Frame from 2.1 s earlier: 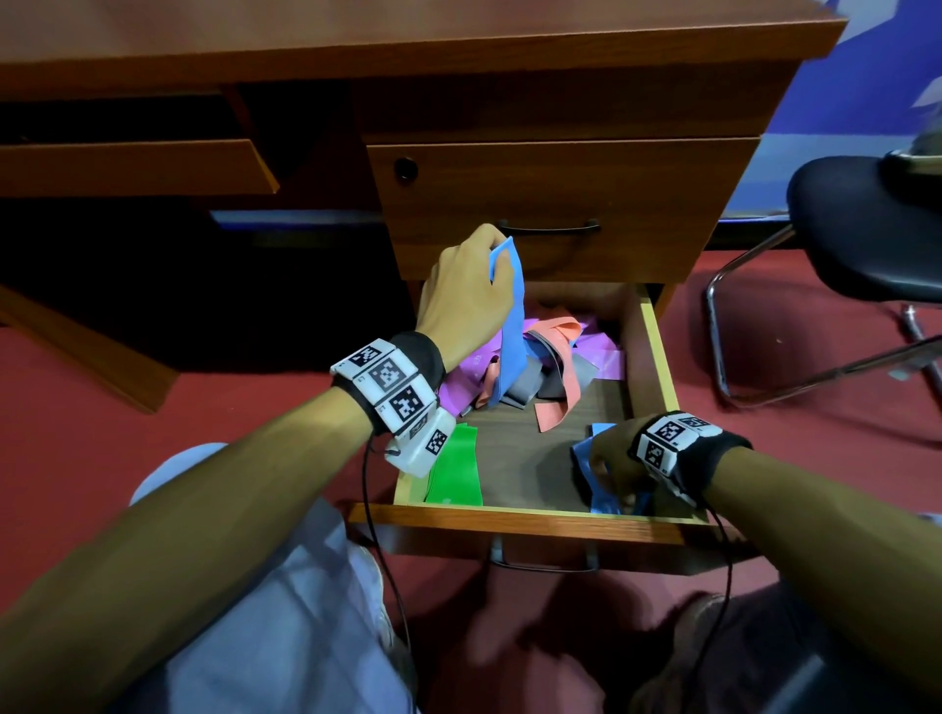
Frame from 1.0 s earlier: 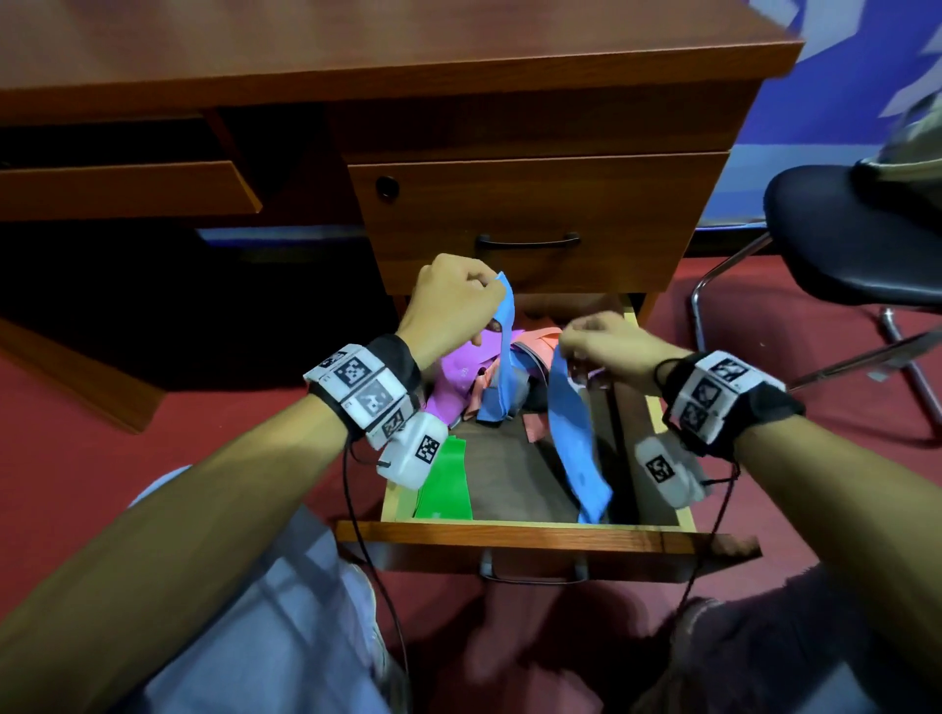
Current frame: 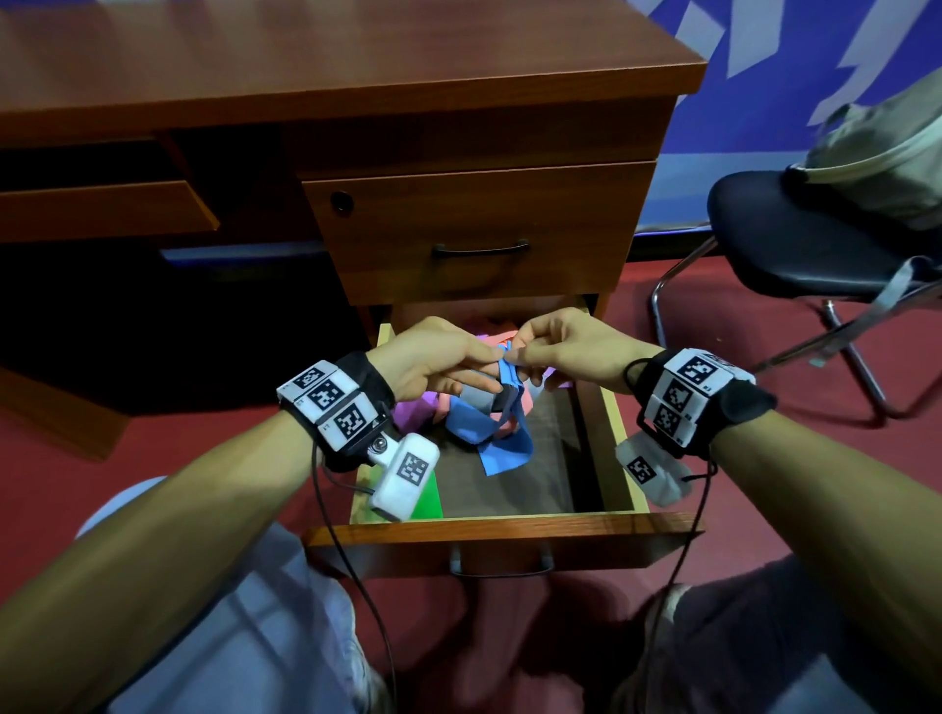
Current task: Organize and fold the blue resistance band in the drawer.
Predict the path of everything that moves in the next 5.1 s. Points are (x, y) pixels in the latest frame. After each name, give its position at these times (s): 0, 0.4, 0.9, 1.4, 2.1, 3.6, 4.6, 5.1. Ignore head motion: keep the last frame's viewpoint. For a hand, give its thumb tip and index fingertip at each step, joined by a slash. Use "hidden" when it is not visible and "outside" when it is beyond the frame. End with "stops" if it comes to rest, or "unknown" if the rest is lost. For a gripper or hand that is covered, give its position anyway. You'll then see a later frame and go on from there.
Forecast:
blue resistance band: (471, 418) (474, 414) (469, 416) (449, 352) (465, 358) (474, 363) (466, 365) (464, 365)
blue resistance band: hidden hidden hidden hidden hidden (566, 404) (558, 481) (475, 471)
left hand: (501, 353)/(500, 357) (502, 343)/(500, 350) (496, 343)/(491, 348) (424, 268)/(433, 282) (442, 292)/(455, 303) (442, 288)/(452, 298) (433, 293)/(446, 303) (429, 294)/(442, 302)
right hand: (510, 357)/(515, 365) (506, 353)/(510, 362) (513, 321)/(503, 354) (537, 363)/(531, 374) (511, 354)/(525, 368) (510, 359)/(542, 349) (536, 460)/(547, 448) (508, 445)/(519, 453)

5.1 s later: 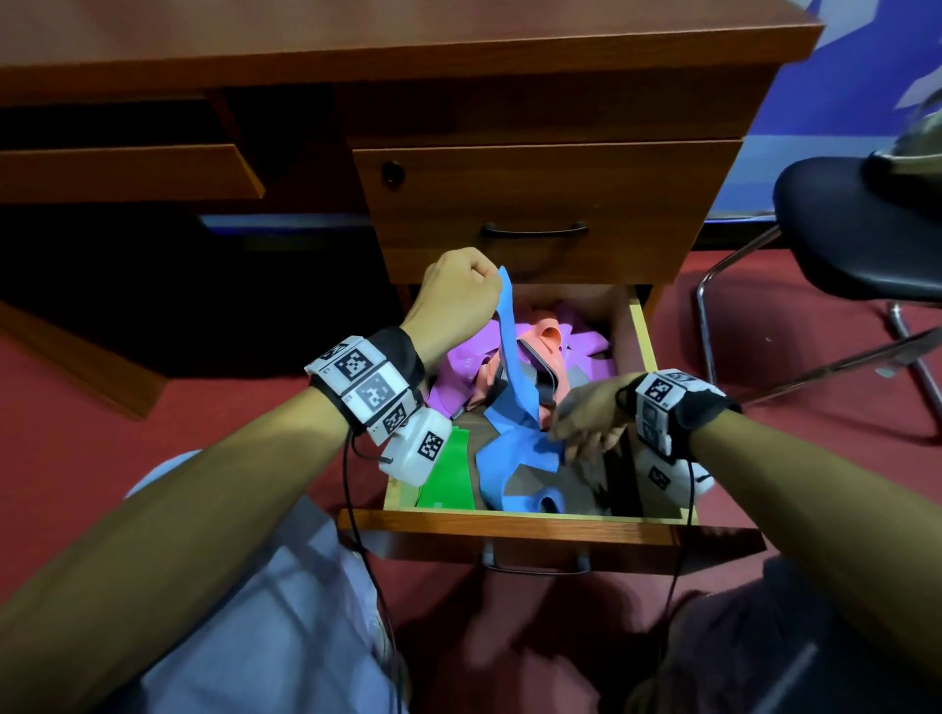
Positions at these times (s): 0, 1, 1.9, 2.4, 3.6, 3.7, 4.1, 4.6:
blue resistance band: (511, 353) (508, 349) (526, 362) (519, 373) (518, 431) (518, 431) (525, 427) (554, 376)
blue resistance band: (511, 462) (533, 469) (543, 386) (560, 387) (554, 432) (556, 432) (557, 438) hidden
left hand: (479, 277)/(492, 286) (477, 274)/(492, 283) (516, 280)/(529, 290) (511, 296)/(515, 306) (550, 355)/(544, 362) (549, 356)/(544, 363) (548, 356)/(542, 360) (547, 296)/(548, 299)
right hand: (548, 439)/(558, 447) (545, 444)/(556, 448) (558, 323)/(544, 302) (553, 320)/(549, 324) (560, 375)/(549, 330) (558, 376)/(548, 334) (552, 367)/(555, 357) (551, 331)/(560, 332)

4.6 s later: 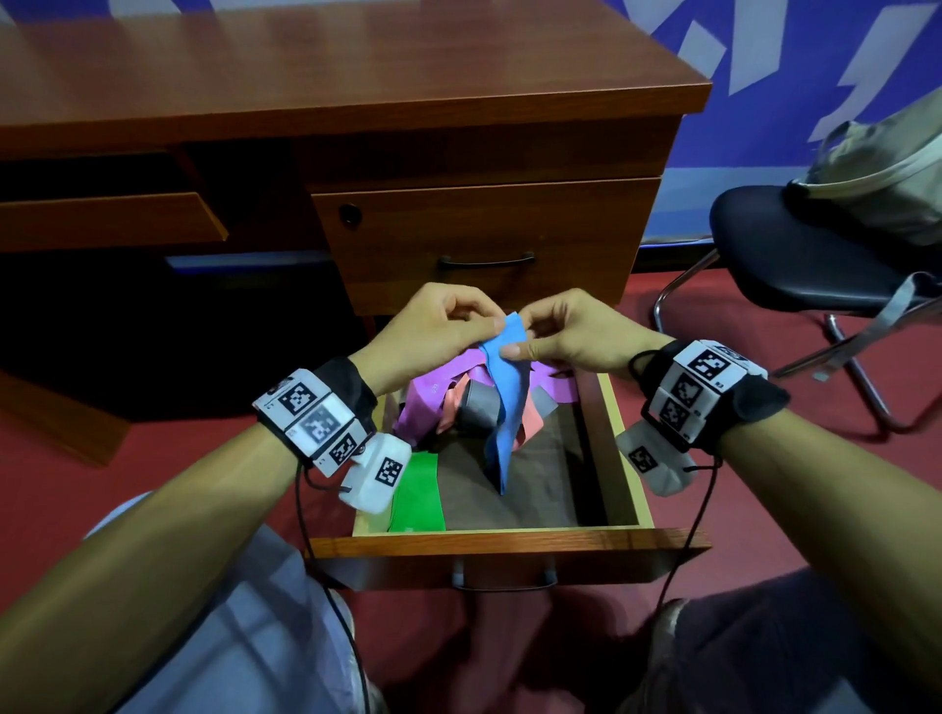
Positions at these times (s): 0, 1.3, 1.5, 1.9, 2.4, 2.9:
blue resistance band: (508, 395) (573, 305) (553, 337) (510, 396) (505, 400) (488, 401)
left hand: (497, 321)/(498, 324) (472, 384)/(475, 381) (471, 370)/(473, 367) (478, 370)/(484, 364) (472, 372)/(485, 369) (453, 366)/(473, 372)
right hand: (502, 353)/(511, 354) (631, 216)/(656, 240) (571, 265)/(589, 274) (499, 361)/(507, 367) (503, 369)/(501, 368) (503, 391)/(481, 374)

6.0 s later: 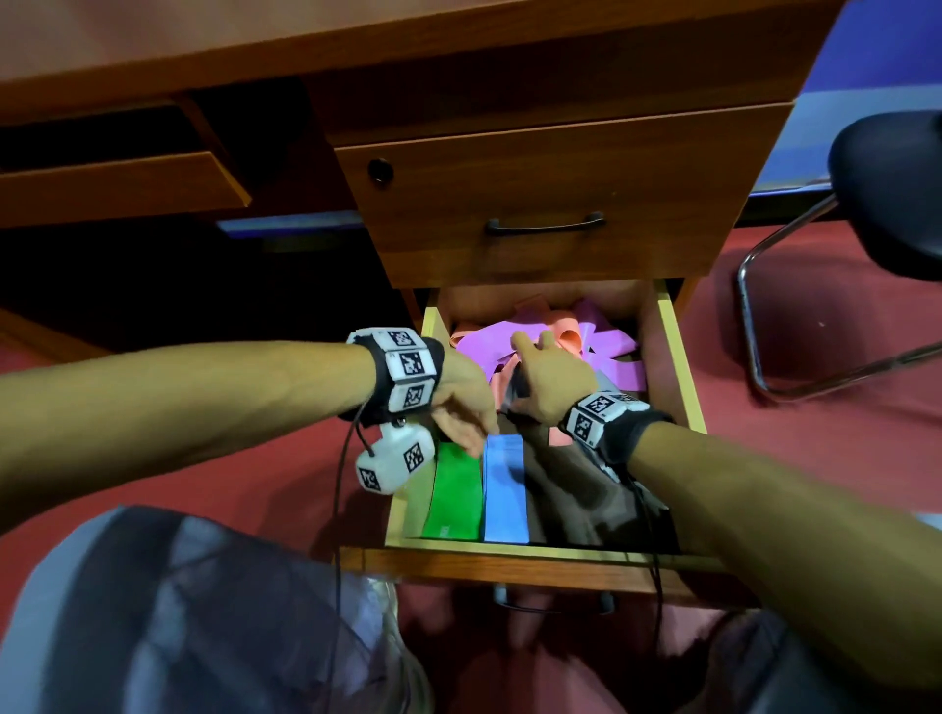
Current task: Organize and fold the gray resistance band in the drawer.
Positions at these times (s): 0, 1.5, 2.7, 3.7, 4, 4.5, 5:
gray resistance band: (517, 386) (569, 341) (556, 339) (510, 328) (518, 314) (521, 320) (523, 334)
gray resistance band: hidden hidden hidden hidden (540, 394) (590, 330) (580, 403)
salmon-pink resistance bands: (559, 331) (559, 331) (559, 331) (569, 381) (567, 357) stops
left hand: (484, 428)/(474, 437) (532, 297)/(535, 305) (516, 257)/(529, 246) (490, 262)/(502, 255) (496, 258)/(506, 252) (500, 268)/(513, 261) (500, 278)/(514, 272)
right hand: (512, 402)/(520, 351) (588, 279)/(582, 317) (586, 344)/(581, 359) (600, 418)/(597, 407) (561, 329)/(575, 342) (614, 283)/(613, 309) (593, 361)/(603, 390)

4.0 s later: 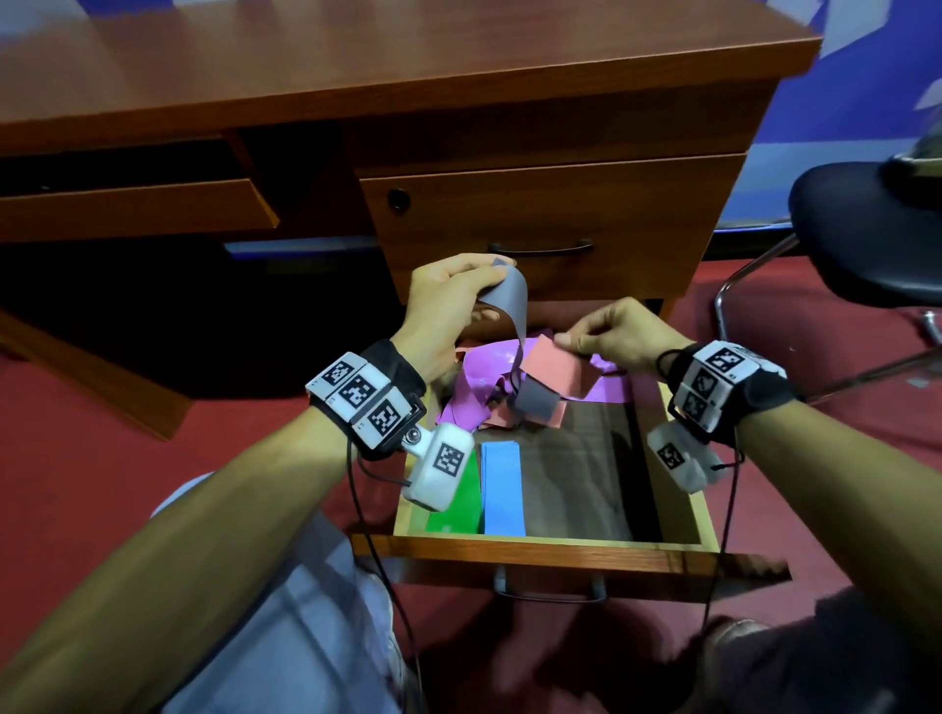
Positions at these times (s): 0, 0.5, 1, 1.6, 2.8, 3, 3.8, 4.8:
gray resistance band: (518, 324) (521, 330) (522, 342) (515, 353) (517, 363) (515, 363) (549, 399) (558, 410)
gray resistance band: (536, 399) (580, 343) (571, 411) (554, 406) (584, 462) (583, 456) (589, 431) (590, 444)
left hand: (499, 275)/(508, 270) (503, 284)/(514, 278) (502, 293)/(514, 287) (496, 293)/(508, 286) (497, 304)/(510, 301) (497, 305)/(509, 301) (539, 346)/(539, 342) (546, 362)/(549, 355)
right hand: (555, 340)/(567, 353) (601, 301)/(601, 324) (583, 372)/(592, 399) (557, 418)/(563, 406) (553, 439)/(556, 417) (559, 430)/(558, 419) (571, 349)/(560, 338) (560, 363)/(557, 354)

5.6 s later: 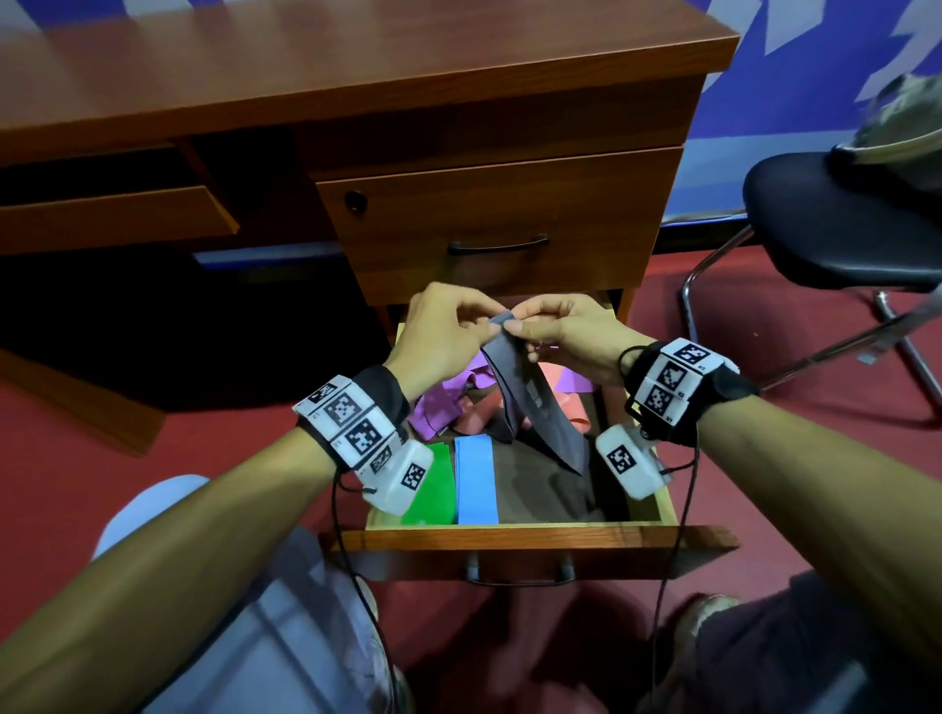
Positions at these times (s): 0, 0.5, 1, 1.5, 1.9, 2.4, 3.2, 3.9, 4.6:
gray resistance band: (518, 383) (418, 290) (406, 292) (412, 286) (409, 305) (412, 304) (408, 306) (440, 318) (441, 323)
gray resistance band: hidden hidden (391, 377) (391, 377) (391, 377) (391, 377) (417, 391) (469, 361) (506, 401)
purple resistance bands: (445, 400) (445, 400) (418, 372) (442, 373) (449, 378) (472, 333) (557, 411) stops
left hand: (495, 325)/(505, 313) (384, 241)/(392, 225) (374, 247)/(374, 230) (370, 238)/(368, 223) (378, 247)/(374, 232) (380, 246)/(376, 230) (376, 249)/(375, 232) (407, 269)/(414, 251) (414, 270)/(421, 255)
right hand: (510, 329)/(512, 321) (466, 409)/(456, 412) (450, 390)/(452, 407) (487, 372)/(499, 371) (467, 445)/(437, 392) (514, 349)/(517, 345) (484, 399)/(481, 376) (531, 322)/(561, 340) (540, 355)/(556, 363)

